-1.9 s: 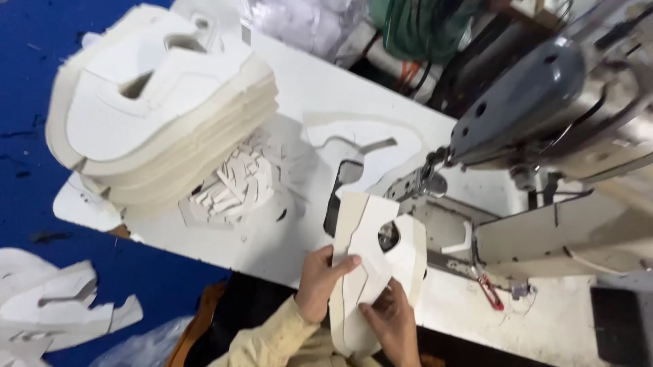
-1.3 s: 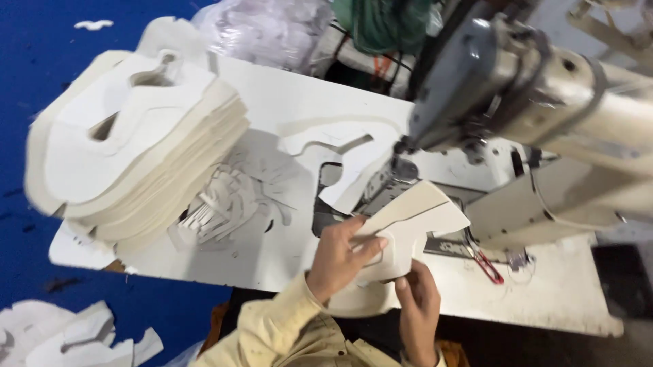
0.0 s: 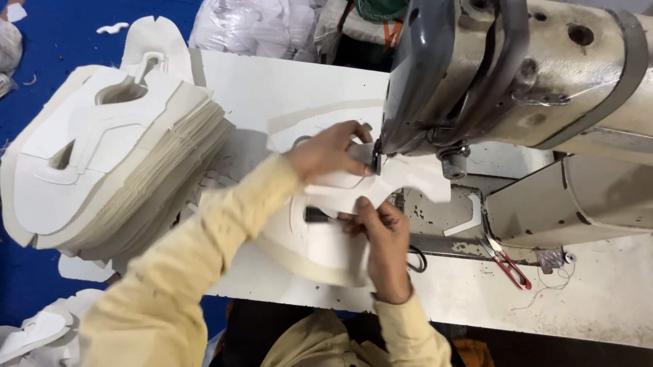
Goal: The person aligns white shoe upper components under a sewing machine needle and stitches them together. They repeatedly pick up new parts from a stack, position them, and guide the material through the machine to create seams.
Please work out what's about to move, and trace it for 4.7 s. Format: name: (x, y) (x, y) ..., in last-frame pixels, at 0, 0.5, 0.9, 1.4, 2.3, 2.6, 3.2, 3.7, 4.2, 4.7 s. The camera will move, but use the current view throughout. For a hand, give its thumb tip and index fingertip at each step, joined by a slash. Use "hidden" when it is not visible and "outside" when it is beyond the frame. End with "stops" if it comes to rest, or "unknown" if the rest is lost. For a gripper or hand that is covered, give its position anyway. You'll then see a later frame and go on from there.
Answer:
white shoe upper with cream border: (352, 209) (354, 228) (352, 214) (400, 206) (394, 216) (394, 216) (394, 216) (394, 216) (410, 195) (404, 189)
white shoe upper with cream border: (324, 122) (324, 122) (324, 122) (324, 122) (324, 122) (303, 137) (229, 115) (286, 103) (292, 103) (292, 103)
black scissors: (414, 258) (414, 258) (414, 258) hidden hidden (365, 292) (325, 232) (347, 239) (356, 262) (356, 262)
left hand: (366, 183)/(367, 154) (373, 184)/(361, 157) (367, 173)/(361, 142) (372, 191)/(355, 161) (312, 150)/(300, 134) (347, 166)/(333, 150) (240, 187)/(216, 169) (328, 163)/(298, 124) (377, 185)/(366, 160) (372, 180)/(358, 143)
right hand: (363, 202)/(354, 210) (384, 192)/(371, 201) (404, 247)/(397, 231) (471, 236)/(476, 201) (397, 295)/(404, 274) (375, 308)/(381, 285) (313, 259)/(332, 234) (386, 270)/(387, 254) (433, 245)/(458, 209) (429, 235)/(459, 196)

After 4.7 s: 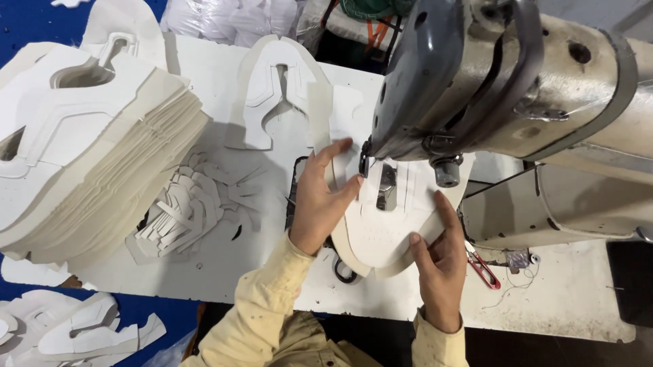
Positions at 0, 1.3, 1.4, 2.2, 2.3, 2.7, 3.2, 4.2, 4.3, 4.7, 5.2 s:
white shoe upper with cream border: (390, 189) (388, 185) (386, 184) (383, 194) (370, 186) (332, 195) (356, 195) (363, 195) (363, 192) (368, 189) (358, 186)
left hand: (359, 179)/(345, 141) (360, 181)/(351, 140) (356, 174)/(348, 134) (355, 177)/(345, 139) (354, 199)/(340, 159) (351, 241)/(335, 195) (330, 174)/(324, 165) (355, 196)/(357, 173) (356, 191)/(358, 170) (361, 169)/(360, 155) (347, 209)/(338, 179)
right hand: (413, 234)/(442, 196) (438, 219)/(454, 188) (572, 227)/(594, 215) (582, 249)/(643, 238) (585, 252)/(649, 239) (597, 244)/(633, 244) (588, 259)/outside (391, 215)/(386, 208) (392, 211)/(386, 203) (383, 207)/(378, 205) (383, 195)/(439, 169)

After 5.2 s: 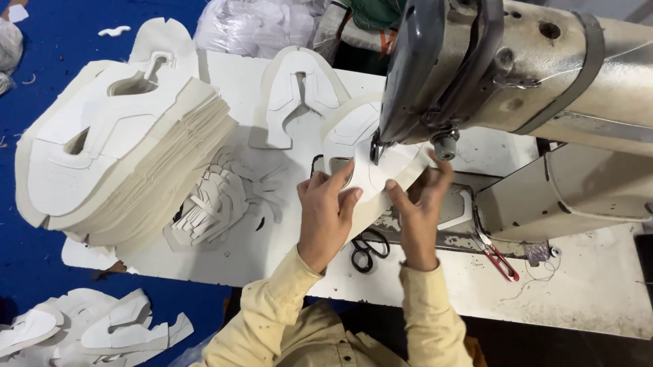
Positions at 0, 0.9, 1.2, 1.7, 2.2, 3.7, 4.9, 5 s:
white shoe upper with cream border: (369, 168) (377, 140) (340, 149) stops
white shoe upper with cream border: (102, 138) (102, 138) (102, 138) (118, 162) (385, 253) (379, 243) stops
left hand: (361, 194)/(352, 167) (345, 140)/(342, 111) (141, 113)/(82, 99) (116, 169)/(60, 150) (354, 289)/(360, 267) (370, 263)/(367, 255) stops
right hand: (393, 180)/(444, 156) (404, 164)/(414, 139) (410, 205)/(424, 175) (343, 275)/(335, 269) (418, 291)/(439, 267) (384, 268)/(384, 247) stops

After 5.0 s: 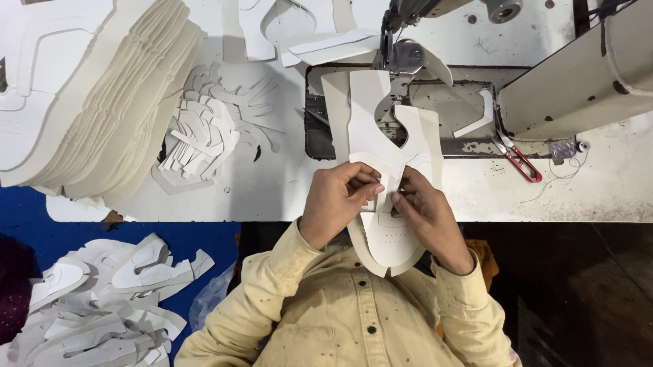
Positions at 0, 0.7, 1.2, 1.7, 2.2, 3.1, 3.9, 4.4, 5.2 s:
white shoe upper with cream border: (386, 168) (385, 169) (384, 170) (384, 172) (377, 177) (371, 175) (372, 148) (357, 123) (352, 106)
left hand: (381, 186)/(377, 178) (381, 187)/(377, 178) (380, 188)/(376, 180) (380, 190)/(378, 181) (352, 189)/(340, 163) (345, 172)/(350, 172) (386, 133)/(382, 102) (379, 93)/(377, 56) (375, 78)/(360, 34)
right hand: (392, 197)/(389, 172) (392, 197)/(387, 172) (385, 207)/(387, 168) (378, 216)/(387, 170) (372, 222)/(380, 180) (365, 221)/(379, 188) (381, 167)/(375, 175) (375, 120)/(363, 123) (380, 98)/(369, 103)

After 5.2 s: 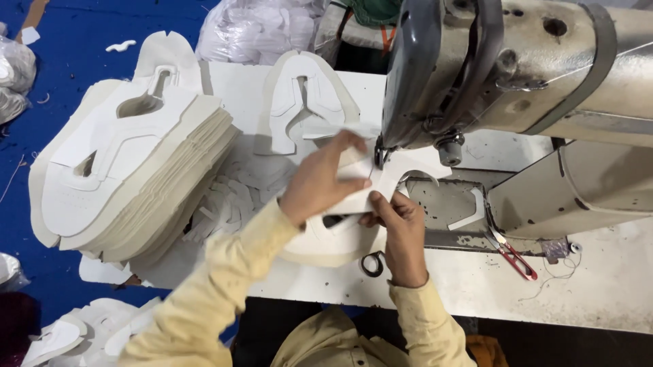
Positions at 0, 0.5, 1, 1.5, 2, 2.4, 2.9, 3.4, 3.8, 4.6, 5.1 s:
white shoe upper with cream border: (337, 136) (337, 136) (337, 136) (337, 136) (337, 136) (310, 137) (257, 133) (234, 64) hidden hidden hidden
white shoe upper with cream border: (352, 202) (349, 213) (356, 209) (400, 198) (389, 215) (389, 215) (389, 215) (389, 215) (395, 210) (401, 193) (399, 185)
black scissors: (371, 261) (371, 261) (371, 261) hidden hidden hidden (300, 252) (340, 248) (361, 270) stops
left hand: (371, 183)/(359, 148) (368, 179)/(355, 157) (368, 169)/(358, 143) (363, 173)/(347, 152) (310, 167)/(291, 139) (319, 147)/(325, 126) (283, 166)/(273, 160) (261, 90)/(248, 66) (370, 182)/(328, 132) (373, 185)/(357, 154) (374, 193)/(365, 165)
right hand: (375, 196)/(366, 199) (382, 183)/(372, 198) (398, 268)/(399, 239) (438, 253)/(455, 220) (378, 285)/(383, 269) (369, 281)/(369, 283) (316, 255)/(330, 247) (354, 273)/(363, 261) (485, 236)/(477, 202) (427, 232)/(448, 196) (425, 234)/(436, 202)

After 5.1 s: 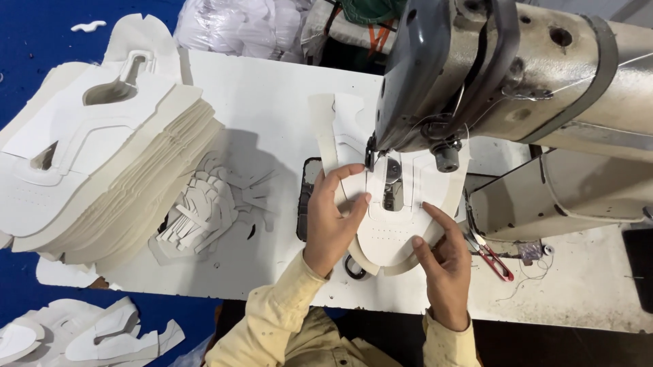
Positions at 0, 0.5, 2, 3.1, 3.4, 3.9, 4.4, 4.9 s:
white shoe upper with cream border: (393, 189) (390, 186) (344, 189) (360, 211) (361, 208) (365, 193) (371, 192) (366, 188)
left hand: (367, 196)/(360, 167) (363, 194)/(354, 160) (353, 256)/(352, 220) (360, 231)/(359, 209) (362, 222)/(362, 198) (364, 191)/(363, 174) (367, 219)/(348, 186) (356, 208)/(350, 180)
right hand: (413, 238)/(425, 207) (407, 237)/(425, 201) (596, 243)/(647, 239) (398, 246)/(391, 236) (401, 236)/(394, 231) (399, 209)/(392, 204) (384, 212)/(376, 210) (378, 201)/(395, 165)

